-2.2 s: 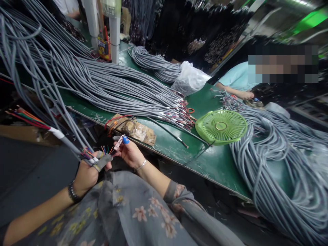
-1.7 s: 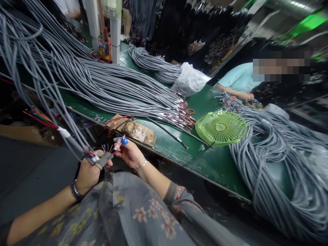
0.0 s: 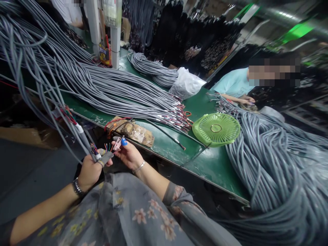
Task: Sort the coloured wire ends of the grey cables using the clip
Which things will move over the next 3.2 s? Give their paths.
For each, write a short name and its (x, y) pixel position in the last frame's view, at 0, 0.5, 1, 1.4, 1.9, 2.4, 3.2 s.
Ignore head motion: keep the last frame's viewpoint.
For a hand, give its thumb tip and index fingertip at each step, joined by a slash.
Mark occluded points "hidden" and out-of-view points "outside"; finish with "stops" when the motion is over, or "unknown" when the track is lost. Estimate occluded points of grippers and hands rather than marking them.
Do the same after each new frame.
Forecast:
left hand: (111, 155)/(109, 163) (112, 157)/(109, 167) (111, 158)/(108, 168) (109, 162)/(106, 171) (115, 168)/(108, 176) (111, 157)/(110, 168) (113, 160)/(110, 171)
right hand: (119, 137)/(115, 141) (119, 136)/(114, 141) (123, 135)/(115, 144) (111, 159)/(111, 158) (108, 163)/(113, 162) (119, 141)/(117, 147) (123, 142)/(114, 150)

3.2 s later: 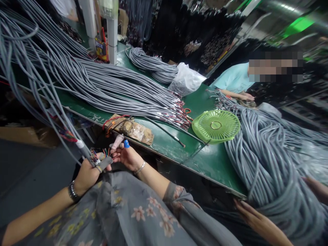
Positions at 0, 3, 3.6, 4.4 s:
right hand: (122, 140)/(113, 149) (121, 134)/(112, 143) (124, 131)/(114, 142) (122, 133)/(114, 140)

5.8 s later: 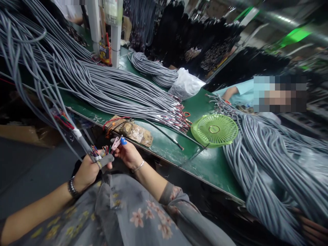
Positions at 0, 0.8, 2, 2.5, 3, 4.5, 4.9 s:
right hand: (119, 135)/(114, 143) (122, 134)/(113, 148) (122, 132)/(114, 143) (119, 132)/(115, 141) (120, 138)/(112, 148) (107, 159)/(111, 149) (108, 155)/(111, 150)

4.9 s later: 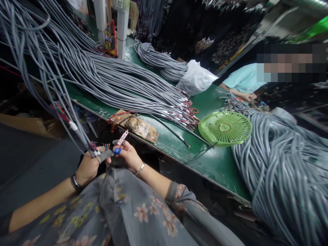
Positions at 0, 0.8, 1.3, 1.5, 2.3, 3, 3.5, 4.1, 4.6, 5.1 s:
left hand: (114, 152)/(109, 160) (118, 148)/(115, 156) (112, 153)/(110, 160) (114, 152)/(111, 159) (111, 167)/(117, 149) (117, 160)/(117, 157) (118, 159)/(114, 161) (115, 152)/(111, 156) (113, 154)/(109, 161) (117, 158)/(111, 166)
right hand: (113, 149)/(116, 144) (123, 131)/(120, 135) (127, 134)/(121, 142) (124, 137)/(120, 144) (105, 167)/(103, 170) (112, 156)/(116, 153) (113, 151)/(115, 152) (112, 153)/(118, 153) (122, 146)/(120, 152) (116, 150)/(115, 150)

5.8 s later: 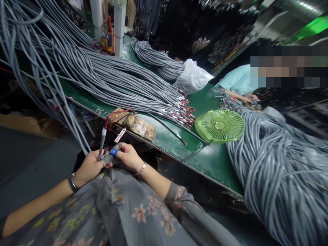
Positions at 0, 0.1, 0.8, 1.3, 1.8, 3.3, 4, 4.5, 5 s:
bunch of grey cables with coloured wire ends: (77, 131) (77, 131) (78, 129) (81, 125) (81, 126) (79, 128) (77, 126) (78, 128) (78, 131)
left hand: (111, 160)/(110, 163) (112, 159)/(110, 163) (110, 154)/(107, 162) (115, 152)/(110, 158) (116, 151)/(110, 158) (115, 153)/(111, 161) (114, 149)/(111, 155) (114, 153)/(111, 160) (112, 164)/(112, 167)
right hand: (106, 152)/(114, 152) (107, 151)/(115, 152) (118, 140)/(117, 147) (121, 132)/(119, 140) (122, 124)/(115, 133) (126, 125)/(117, 134) (123, 126)/(115, 133) (123, 130)/(114, 143) (107, 156)/(113, 155)

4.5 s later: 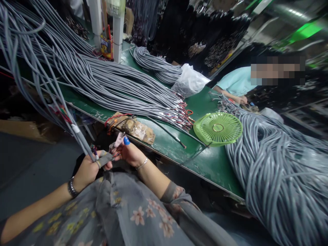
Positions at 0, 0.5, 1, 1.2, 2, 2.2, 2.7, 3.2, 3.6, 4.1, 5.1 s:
left hand: (113, 157)/(110, 164) (112, 168)/(112, 172) (115, 159)/(108, 167) (115, 165)/(110, 172) (113, 162)/(108, 168) (113, 161)/(107, 168) (108, 157)/(105, 164) (113, 158)/(109, 166) (112, 157)/(109, 165) (109, 159)/(108, 165) (116, 154)/(112, 160)
right hand: (122, 134)/(113, 147) (106, 161)/(112, 159) (109, 157)/(115, 156) (106, 158)/(111, 157) (102, 156)/(111, 156) (105, 156)/(111, 156) (114, 151)/(116, 154) (107, 154)/(112, 153) (107, 151)/(113, 154) (106, 152)/(113, 153) (122, 130)/(116, 139)

